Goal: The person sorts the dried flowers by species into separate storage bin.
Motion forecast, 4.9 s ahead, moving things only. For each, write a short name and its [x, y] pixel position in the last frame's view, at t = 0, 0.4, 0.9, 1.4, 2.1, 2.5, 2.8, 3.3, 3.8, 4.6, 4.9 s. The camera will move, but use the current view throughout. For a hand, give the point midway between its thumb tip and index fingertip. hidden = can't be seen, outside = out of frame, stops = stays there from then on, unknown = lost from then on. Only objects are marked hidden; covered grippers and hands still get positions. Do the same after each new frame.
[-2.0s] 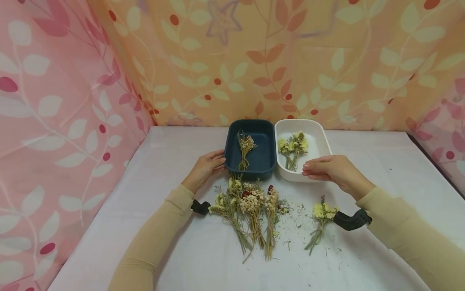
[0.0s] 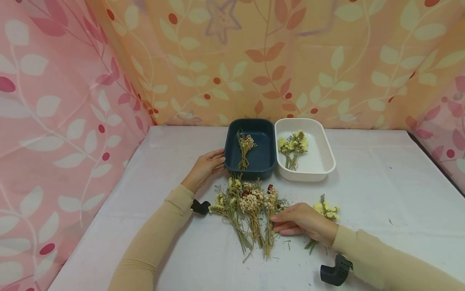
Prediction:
slim cream and red dried flower bunch: [271, 214] [270, 213] [274, 210] [281, 193] [275, 174] [270, 165] [267, 156] [260, 142] [251, 138] [243, 145] [244, 147]
right hand: [270, 220] [267, 221] [271, 218] [279, 203] [273, 182] [269, 172] [265, 162] [258, 147] [250, 140] [241, 150] [243, 152]

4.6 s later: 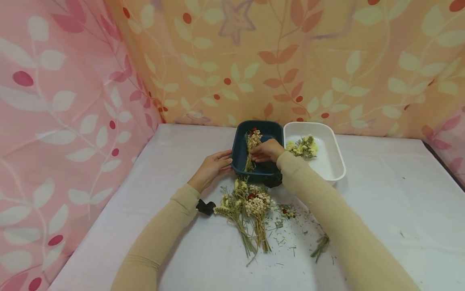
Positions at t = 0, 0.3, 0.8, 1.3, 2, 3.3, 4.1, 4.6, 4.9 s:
slim cream and red dried flower bunch: [251, 147] [252, 149] [260, 151] [270, 154] stops
full cream dried flower bunch with red bloom: [257, 214] [257, 214] [257, 214] [257, 214] [257, 214] [257, 214] [263, 211] [271, 205] [273, 204]
right hand: [249, 152] [251, 153] [253, 152] [268, 176] [273, 208] [259, 225] [264, 222] [272, 218] [274, 215]

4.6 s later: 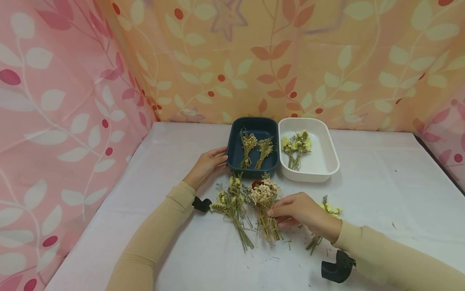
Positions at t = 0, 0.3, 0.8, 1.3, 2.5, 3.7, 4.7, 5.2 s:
full cream dried flower bunch with red bloom: [266, 201] [268, 200] [269, 174] [263, 150] [250, 142] [254, 149] stops
right hand: [267, 213] [270, 211] [269, 187] [263, 158] [250, 147] [254, 155] [271, 194] [266, 209]

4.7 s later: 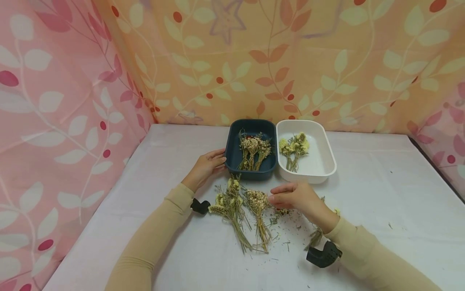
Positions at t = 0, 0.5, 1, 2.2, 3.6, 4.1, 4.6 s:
pale pinkish dried flower bunch: [258, 210] [258, 210] [258, 210] [254, 208] [265, 195] [262, 171] [255, 152]
right hand: [269, 195] [265, 210] [258, 217] [252, 210] [266, 199] [264, 173] [257, 152]

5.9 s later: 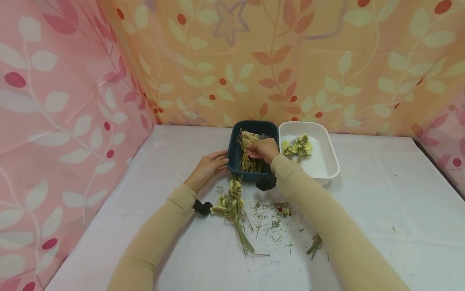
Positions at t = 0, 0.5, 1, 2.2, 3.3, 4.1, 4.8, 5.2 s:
small yellow dried flower bunch: [318, 241] [318, 241] [318, 241] [318, 241] [318, 241] [323, 215] [319, 168] [311, 150]
right hand: [247, 145] [249, 145] [268, 164] [323, 211] [325, 234] [317, 224] [315, 176] [309, 155]

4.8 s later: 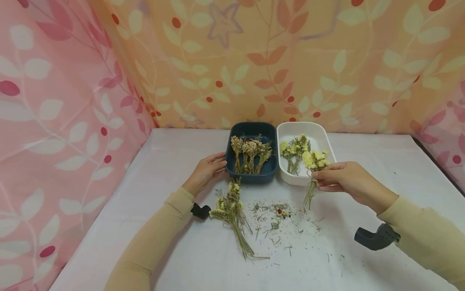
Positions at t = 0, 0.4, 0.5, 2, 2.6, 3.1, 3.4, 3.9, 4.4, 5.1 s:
small yellow dried flower bunch: [314, 170] [306, 151] [305, 148] [296, 151] stops
right hand: [312, 177] [306, 155] [305, 153] [300, 146] [270, 174] [247, 194] [241, 200] [234, 205] [237, 204] [240, 206]

